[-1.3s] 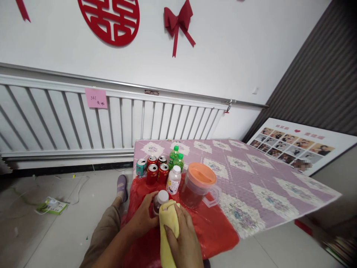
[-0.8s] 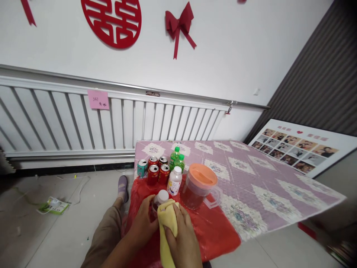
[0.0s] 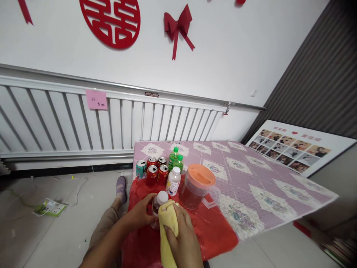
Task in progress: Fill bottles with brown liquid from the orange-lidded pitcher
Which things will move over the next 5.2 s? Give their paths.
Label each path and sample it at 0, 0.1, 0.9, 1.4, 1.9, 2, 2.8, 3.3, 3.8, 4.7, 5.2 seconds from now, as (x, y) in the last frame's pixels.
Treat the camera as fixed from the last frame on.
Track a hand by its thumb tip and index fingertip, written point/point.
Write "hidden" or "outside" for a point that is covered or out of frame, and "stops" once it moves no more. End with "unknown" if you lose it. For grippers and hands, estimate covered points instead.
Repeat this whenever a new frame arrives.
yellow cloth: (168, 229) (167, 230) (166, 238) (165, 230) (170, 225) (167, 222) (165, 227) (166, 232) (168, 226) (169, 236) (168, 228)
left hand: (159, 219)/(162, 197) (160, 218)/(159, 197) (158, 218)/(156, 191) (159, 216)/(157, 194) (158, 213)/(152, 193) (158, 213)/(153, 195) (156, 213)/(154, 191) (152, 212)/(154, 189) (159, 213)/(156, 192) (152, 208)/(154, 192) (155, 204)/(152, 194)
right hand: (172, 225)/(173, 205) (171, 226)/(173, 205) (168, 232)/(168, 213) (169, 218)/(171, 202) (173, 211)/(178, 197) (167, 211)/(173, 195) (167, 216)/(168, 197) (166, 221)/(167, 202) (168, 214)/(169, 196) (168, 226)/(167, 206) (167, 217)/(168, 201)

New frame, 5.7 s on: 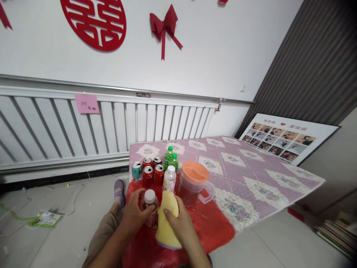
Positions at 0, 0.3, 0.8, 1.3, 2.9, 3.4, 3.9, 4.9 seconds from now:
white-capped bottle of brown liquid: (149, 207) (148, 205) (148, 208) (149, 207) (142, 198) (143, 206) (143, 209) (138, 207)
yellow cloth: (168, 220) (163, 224) (163, 221) (166, 228) (153, 227) (158, 226) (161, 230) (152, 228)
left hand: (151, 204)/(146, 191) (152, 209)/(151, 193) (146, 214)/(154, 195) (152, 215)/(150, 193) (146, 200)/(143, 187) (145, 206)/(145, 192) (141, 209)/(144, 194) (141, 204)/(140, 194)
right hand: (167, 210)/(170, 195) (162, 215)/(163, 198) (163, 212)/(164, 196) (166, 218)/(167, 201) (155, 225)/(155, 202) (160, 222)/(159, 202) (163, 224)/(160, 204) (154, 222)/(153, 200)

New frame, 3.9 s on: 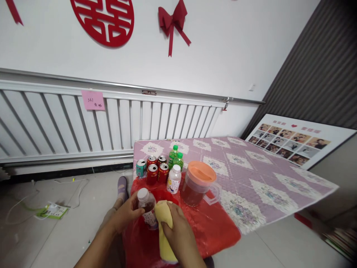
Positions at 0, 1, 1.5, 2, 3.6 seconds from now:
yellow cloth: (166, 229) (157, 227) (157, 232) (168, 231) (178, 234)
right hand: (168, 223)/(165, 203) (160, 221)/(159, 199) (160, 229)/(157, 206) (171, 222)/(173, 202) (181, 222)/(181, 207)

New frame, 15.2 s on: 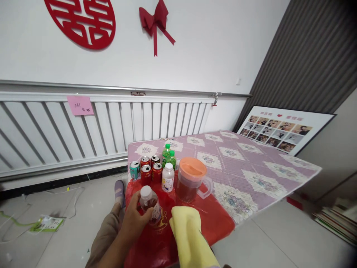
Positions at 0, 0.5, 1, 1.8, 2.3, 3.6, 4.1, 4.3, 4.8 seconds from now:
yellow cloth: hidden (168, 221) (169, 230) (160, 222) (164, 220) (146, 216) (163, 197) (170, 190) (178, 200)
left hand: (150, 208)/(146, 191) (157, 211)/(151, 195) (146, 214)/(145, 186) unknown

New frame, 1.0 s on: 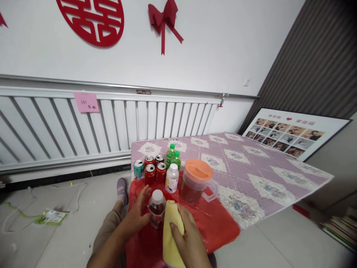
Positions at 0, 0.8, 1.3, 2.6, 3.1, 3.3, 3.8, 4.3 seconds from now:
yellow cloth: (173, 233) (164, 224) (169, 223) (151, 217) (168, 199) (176, 192) (184, 203) (202, 226)
right hand: (175, 223)/(175, 205) (170, 229)/(163, 208) (173, 222)/(170, 203) (161, 227)/(151, 205) (179, 208)/(165, 195) (185, 201)/(172, 186) (193, 208)/(182, 194) (204, 223)/(198, 208)

